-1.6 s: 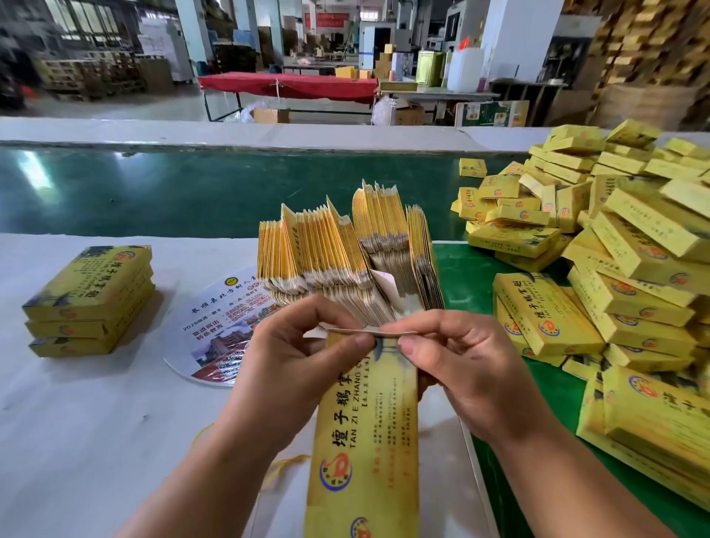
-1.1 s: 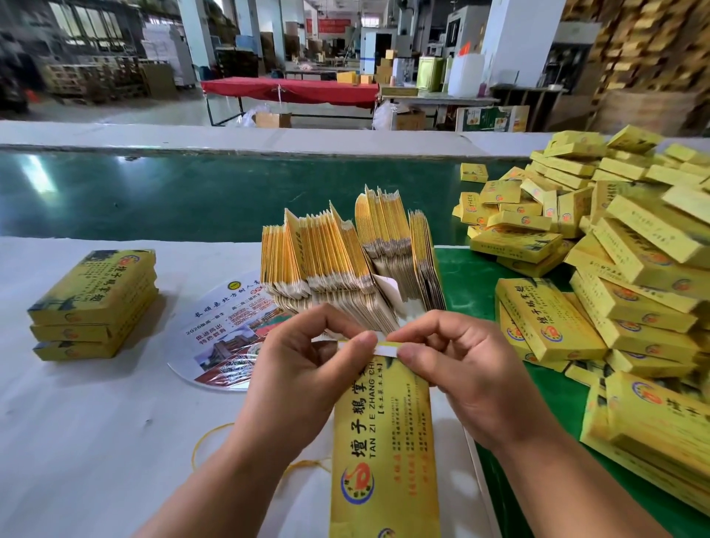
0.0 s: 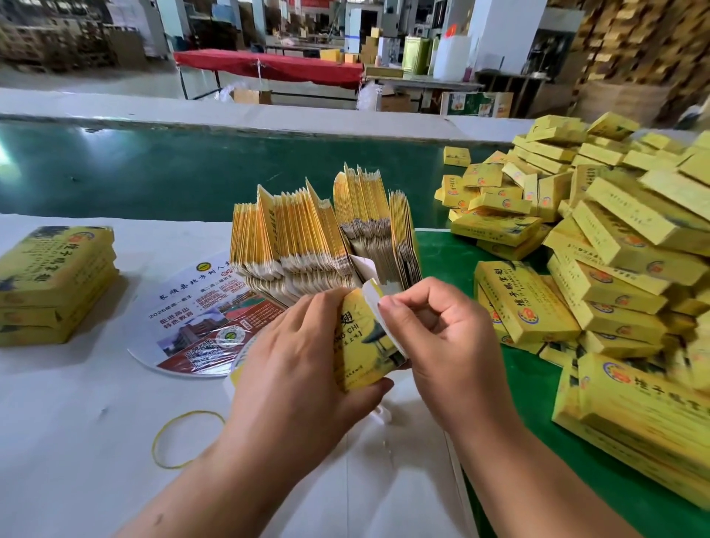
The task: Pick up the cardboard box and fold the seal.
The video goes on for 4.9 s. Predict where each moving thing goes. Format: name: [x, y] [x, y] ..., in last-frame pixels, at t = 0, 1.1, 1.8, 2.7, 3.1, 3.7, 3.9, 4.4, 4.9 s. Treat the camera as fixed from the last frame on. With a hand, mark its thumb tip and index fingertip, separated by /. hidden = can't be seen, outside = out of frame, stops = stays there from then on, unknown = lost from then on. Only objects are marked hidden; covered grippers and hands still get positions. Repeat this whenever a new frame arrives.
yellow printed cardboard box: [322, 349] [355, 342] [354, 349] [366, 372] [366, 391] [351, 407] [342, 401] [353, 381] [359, 349]
left hand: [394, 391]/[355, 302] [376, 353]/[355, 267] [342, 334]/[347, 310] [337, 336]/[336, 327] [347, 345]/[337, 335] [335, 343]/[338, 335] [332, 334]/[335, 332] [340, 322]/[342, 304] [376, 343]/[348, 280]
right hand: [385, 299]/[385, 315] [417, 285]/[402, 288] [380, 320]/[374, 288] [385, 310]/[382, 314] [383, 321]/[387, 325] [375, 340]/[364, 320] [366, 348]/[361, 319] [381, 329]/[369, 304] [389, 306]/[388, 304]

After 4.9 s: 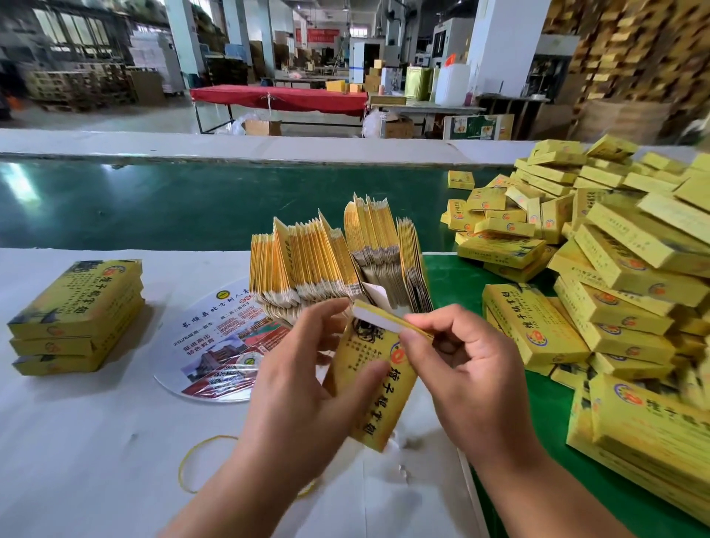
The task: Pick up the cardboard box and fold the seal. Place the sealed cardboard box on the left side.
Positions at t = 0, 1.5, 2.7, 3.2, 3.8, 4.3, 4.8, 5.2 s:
yellow printed cardboard box: [374, 374] [344, 361] [96, 285] outside outside stops
yellow printed cardboard box: hidden hidden hidden hidden hidden hidden [427, 274] [457, 239]
left hand: [390, 368]/[362, 308] [376, 377]/[341, 315] [104, 263]/[131, 236] outside outside [343, 531]/[320, 438] [341, 520]/[328, 435] [325, 447]/[332, 403]
right hand: [401, 332]/[400, 330] [362, 357]/[352, 312] [389, 346]/[361, 364] [358, 370]/[352, 376] [371, 352]/[371, 366] [428, 310]/[448, 272] [456, 310]/[456, 328] [540, 279]/[522, 283]

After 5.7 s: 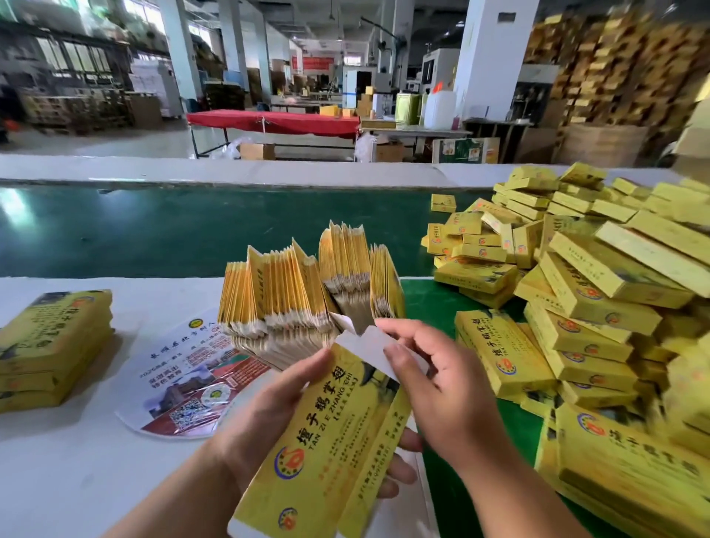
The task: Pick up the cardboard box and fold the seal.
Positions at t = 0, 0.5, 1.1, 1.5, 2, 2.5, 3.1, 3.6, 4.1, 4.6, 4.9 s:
yellow printed cardboard box: [327, 444] [298, 442] [316, 462] [314, 408] [320, 403] [334, 427] [344, 392] [325, 411] [332, 415] [323, 423] [332, 425]
left hand: [332, 348]/[392, 371] [335, 389]/[358, 335] [346, 405]/[381, 414] [314, 361]/[344, 358] [315, 355]/[330, 356] [309, 351]/[322, 390] [308, 351]/[309, 405] [288, 340]/[312, 351] [319, 362]/[334, 368] [318, 363]/[314, 340] [330, 378]/[319, 331]
right hand: [390, 342]/[374, 318] [344, 388]/[339, 371] [369, 358]/[361, 390] [339, 374]/[333, 377] [339, 370]/[333, 399] [358, 354]/[359, 398] [367, 337]/[352, 370] [343, 361]/[343, 401] [351, 361]/[354, 301] [346, 349]/[355, 377] [354, 349]/[363, 377]

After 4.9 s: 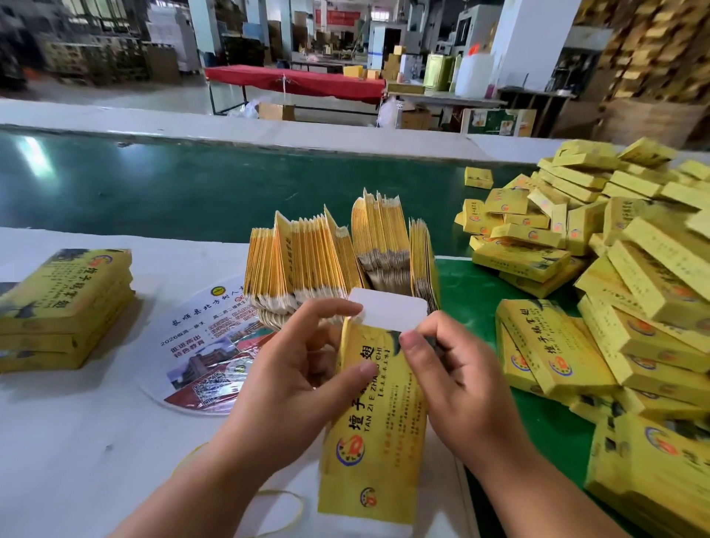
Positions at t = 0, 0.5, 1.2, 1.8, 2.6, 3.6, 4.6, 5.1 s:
yellow printed cardboard box: [375, 419] [375, 423] [358, 436] [343, 446] [360, 379] [360, 372] [378, 362] [387, 350]
left hand: [376, 368]/[362, 314] [358, 344]/[350, 351] [356, 346]/[352, 343] [366, 345]/[360, 329] [408, 429]/[363, 340] [393, 419]/[360, 323] [352, 358]/[354, 337] [362, 342]/[348, 295]
right hand: [403, 337]/[409, 368] [396, 345]/[391, 320] [391, 356]/[376, 334] [383, 357]/[382, 369] [391, 336]/[392, 350] [376, 356]/[374, 312] [437, 324]/[404, 341] [416, 333]/[435, 298]

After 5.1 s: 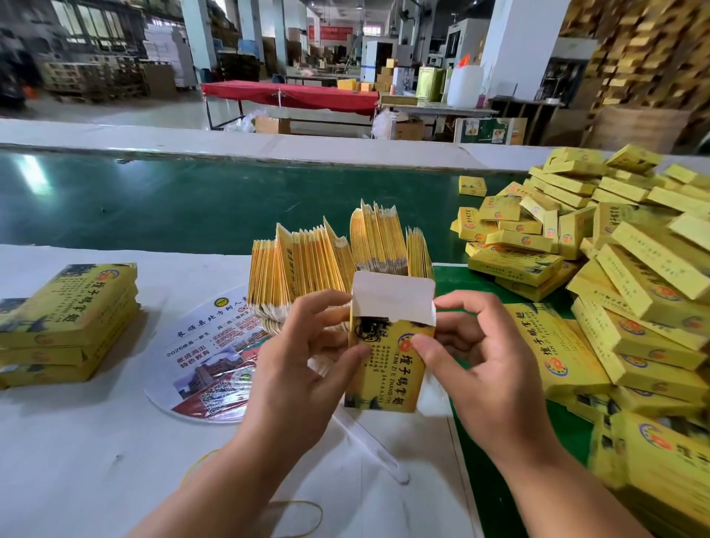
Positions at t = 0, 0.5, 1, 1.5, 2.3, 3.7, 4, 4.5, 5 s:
yellow printed cardboard box: [388, 355] [384, 366] [380, 374] [378, 380] [387, 361] [383, 378] [385, 382] [355, 372] [366, 376]
left hand: [365, 348]/[350, 303] [365, 361]/[370, 326] [359, 349]/[357, 315] [356, 347]/[363, 333] [437, 405]/[385, 316] [390, 429]/[371, 325] [386, 435]/[370, 327] [387, 402]/[347, 286] [395, 382]/[376, 325]
right hand: [416, 338]/[433, 303] [411, 348]/[403, 328] [410, 343]/[412, 318] [407, 346]/[396, 324] [411, 339]/[416, 340] [394, 347]/[404, 367] [399, 345]/[405, 367] [379, 368]/[357, 338] [376, 359]/[367, 332]

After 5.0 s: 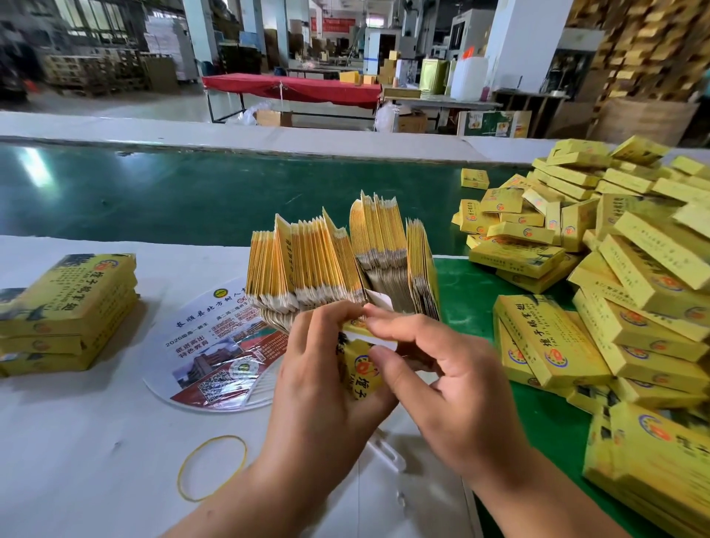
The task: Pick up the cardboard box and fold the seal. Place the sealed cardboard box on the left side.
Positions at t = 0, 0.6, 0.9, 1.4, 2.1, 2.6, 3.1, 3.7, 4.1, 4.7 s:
yellow printed cardboard box: [362, 364] [403, 367] [402, 337] outside [40, 263] [66, 256] stops
yellow printed cardboard box: hidden hidden hidden hidden hidden hidden hidden [428, 271] [452, 268] [350, 430]
left hand: [392, 371]/[373, 314] [383, 360]/[386, 342] [379, 357]/[371, 367] outside [43, 248]/outside [108, 298]/[52, 262] [140, 248]/[43, 177] [399, 345]/[403, 342] [369, 348]/[372, 352] [338, 313]/[390, 312]
right hand: [372, 348]/[364, 320] [446, 306]/[435, 306] [458, 291]/[451, 300] [394, 345]/[386, 360] [400, 342]/[391, 357] [409, 335]/[405, 366] [413, 311]/[449, 256] [443, 313]/[453, 334] [475, 286]/[502, 327] [415, 339]/[424, 361]

